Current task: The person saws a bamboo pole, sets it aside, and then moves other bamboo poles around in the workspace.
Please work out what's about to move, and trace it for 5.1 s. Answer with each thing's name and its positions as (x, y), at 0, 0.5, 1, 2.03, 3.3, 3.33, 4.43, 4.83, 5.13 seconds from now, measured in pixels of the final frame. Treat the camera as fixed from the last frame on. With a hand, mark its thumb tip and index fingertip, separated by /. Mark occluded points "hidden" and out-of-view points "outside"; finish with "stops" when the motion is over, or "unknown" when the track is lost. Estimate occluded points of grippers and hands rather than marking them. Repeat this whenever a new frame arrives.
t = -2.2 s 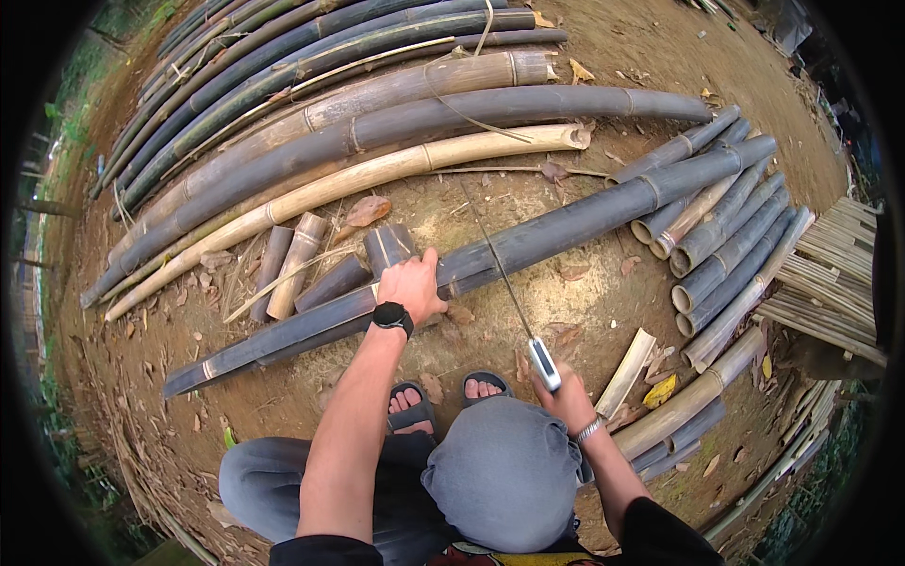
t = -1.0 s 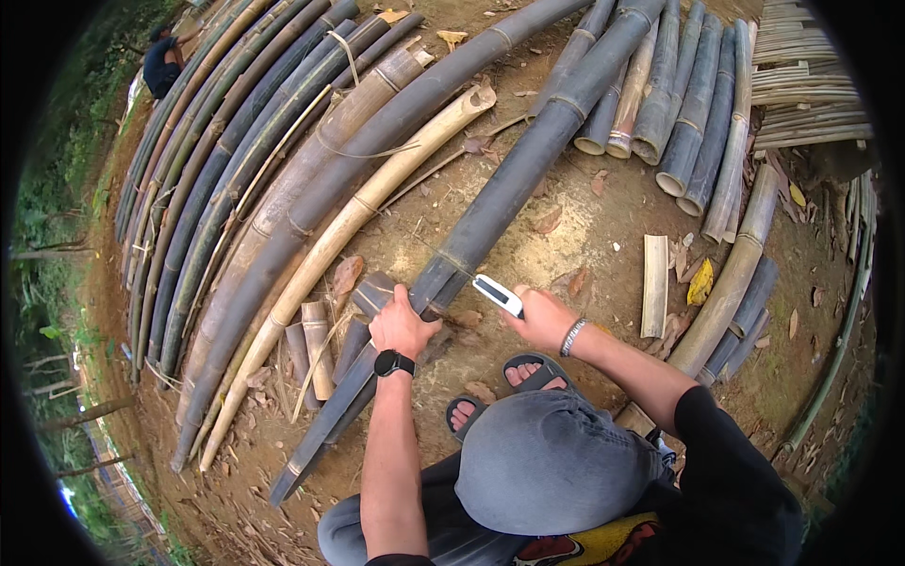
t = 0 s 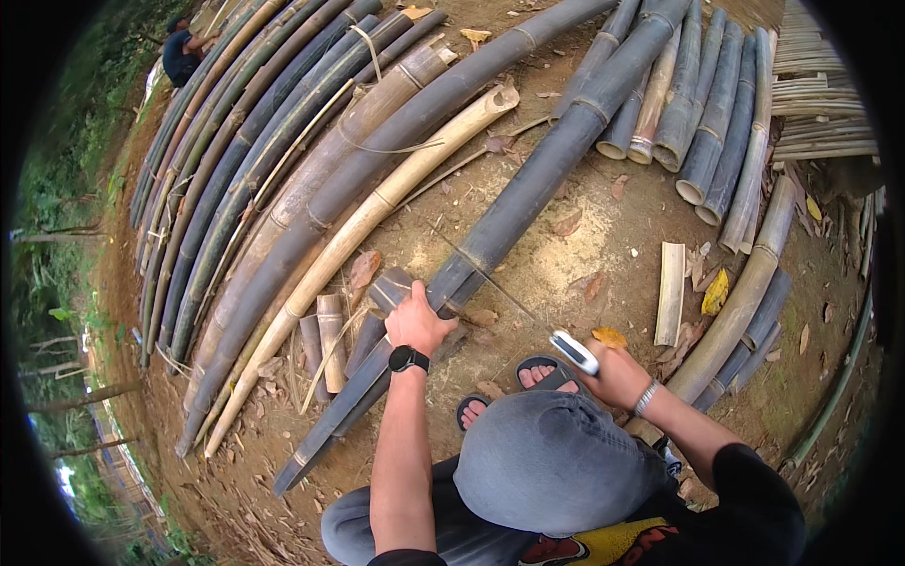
hand saw with white handle: (532, 317) (553, 338) (532, 313) (506, 265) (532, 285) (551, 304) (521, 264) (564, 306) (567, 306)
split dark bamboo strip: (372, 366) (380, 366) (380, 362) (382, 372) (384, 370) (383, 372) (391, 364) (382, 367) (367, 359)
left hand: (455, 321)/(423, 299) (456, 321)/(425, 300) (456, 322)/(426, 300) (459, 318)/(432, 295) (462, 316)/(434, 292) (463, 316)/(434, 293) (466, 315)/(438, 292) (466, 307)/(431, 284) (437, 285)/(412, 278)
right hand: (570, 362)/(580, 356) (578, 372)/(588, 363) (562, 358)/(573, 350) (549, 325)/(565, 322) (567, 340)/(581, 336) (581, 355)/(593, 349) (566, 331)/(580, 327) (602, 374)/(617, 363) (600, 361)/(613, 355)

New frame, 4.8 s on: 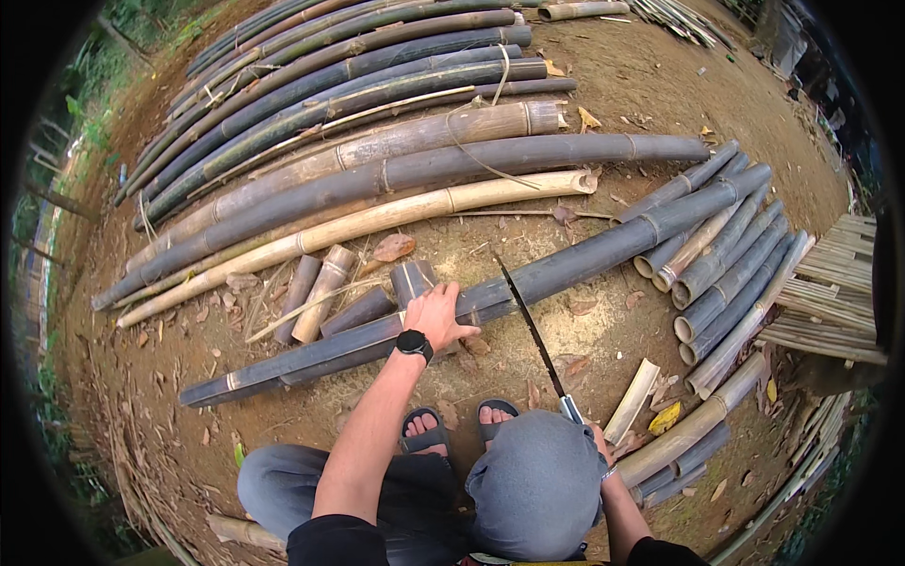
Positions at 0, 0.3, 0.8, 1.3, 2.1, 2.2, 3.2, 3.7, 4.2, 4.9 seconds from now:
hand saw with white handle: (550, 368) (552, 369) (567, 370) (666, 316) (679, 292) (684, 290) (655, 331) (625, 379) (657, 282) (649, 391)
split dark bamboo strip: (339, 344) (332, 330) (317, 293) (337, 282) stops
left hand: (472, 328)/(453, 294) (461, 296)/(439, 279) (408, 297)/(410, 253) (374, 361)/(380, 312) (369, 355)/(380, 308) (369, 356)/(380, 307) (432, 265)/(418, 259) (453, 258)/(452, 243) (833, 469)/(844, 448) (586, 352)/(592, 277)
right hand: (558, 436)/(571, 434) (560, 425)/(571, 426) (567, 433)/(577, 433) (589, 419)/(593, 422) (591, 398)/(591, 405) (590, 398)/(590, 405) (611, 415)/(620, 415) (613, 423)/(625, 428) (627, 427)/(637, 431) (626, 431)/(640, 432)

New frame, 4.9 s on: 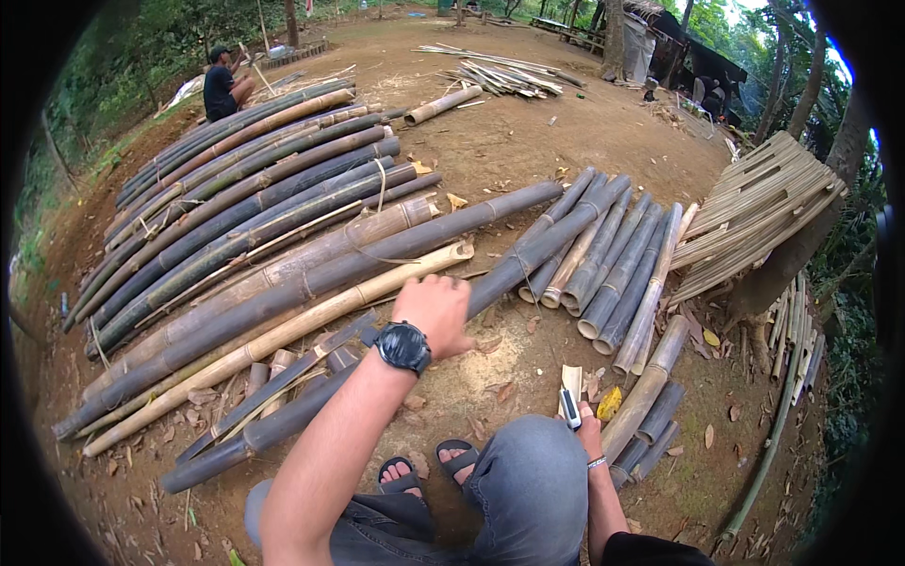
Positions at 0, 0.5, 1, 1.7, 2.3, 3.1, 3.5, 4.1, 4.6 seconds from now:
hand saw with white handle: (559, 376) (486, 380) (467, 367) (449, 390) (444, 378) (434, 371) (431, 364) (445, 376) (445, 375)
long dark bamboo pole: (460, 304) (408, 339) (417, 346) (416, 334) (412, 346) stops
left hand: (464, 346)/(448, 295) (402, 374)/(367, 341) (405, 386)/(379, 356) (386, 375)/(369, 353) (396, 379)/(377, 361) (397, 378)/(375, 360) (398, 375)/(377, 354) (392, 379)/(360, 364) (390, 380)/(361, 366)
right hand: (556, 415)/(571, 412) (517, 438)/(521, 420) (494, 423)/(504, 409) (467, 422)/(477, 409) (473, 420)/(482, 406) (463, 416)/(477, 403) (463, 416)/(478, 404) (477, 424)/(493, 410) (470, 421)/(485, 408)

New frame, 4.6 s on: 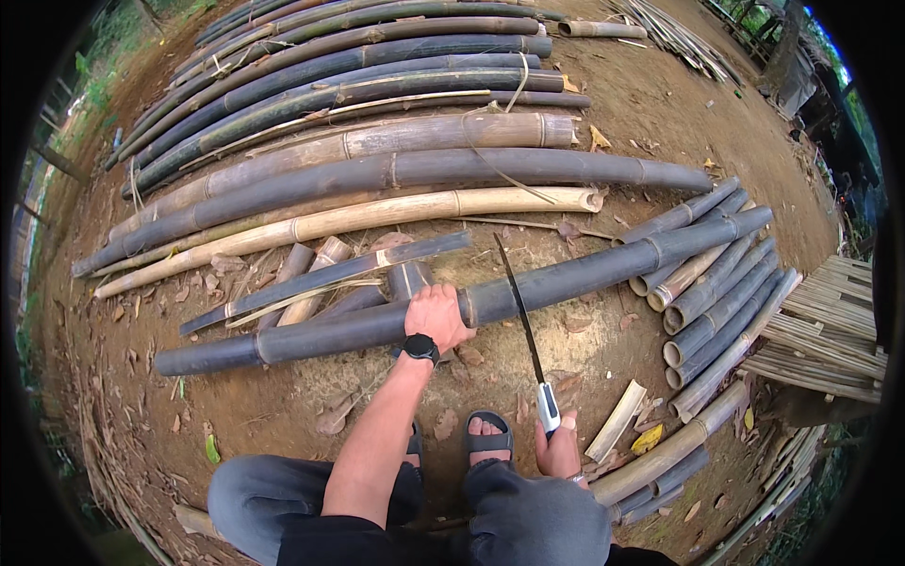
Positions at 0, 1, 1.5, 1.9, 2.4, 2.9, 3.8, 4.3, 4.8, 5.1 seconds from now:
hand saw with white handle: (533, 351) (526, 324) (546, 379) (547, 386) (531, 352) (520, 302) (535, 354) (540, 369) (523, 310) (536, 351)
right hand: (535, 415)/(556, 408) (534, 402)/(555, 390) (541, 433)/(562, 422) (543, 439)/(563, 430) (533, 408)/(553, 396) (528, 381)/(549, 368) (535, 412)/(556, 400) (542, 424)/(561, 413) (534, 385)/(553, 375) (542, 413)/(564, 402)

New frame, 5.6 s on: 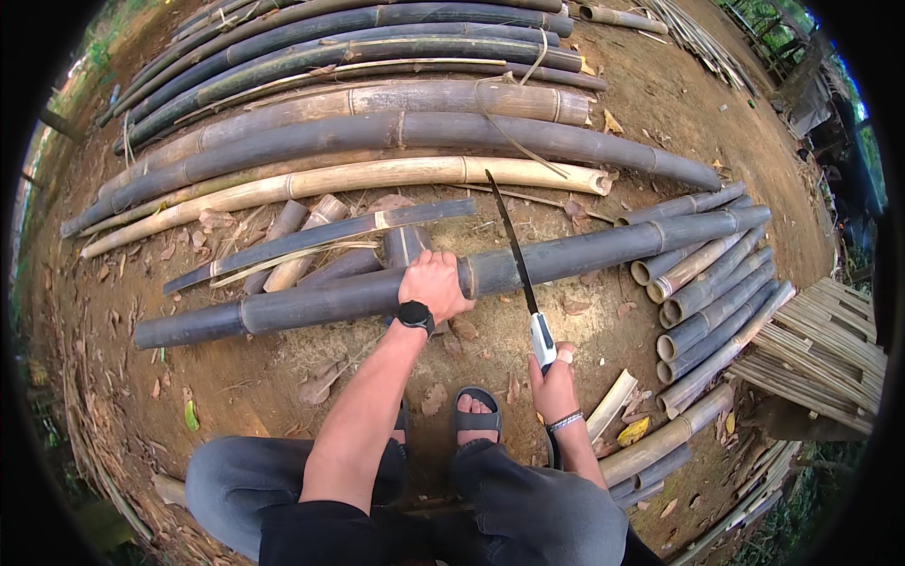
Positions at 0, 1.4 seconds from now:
hand saw with white handle: (527, 290) (531, 343)
right hand: (533, 373)/(554, 362) (534, 408)/(554, 399)

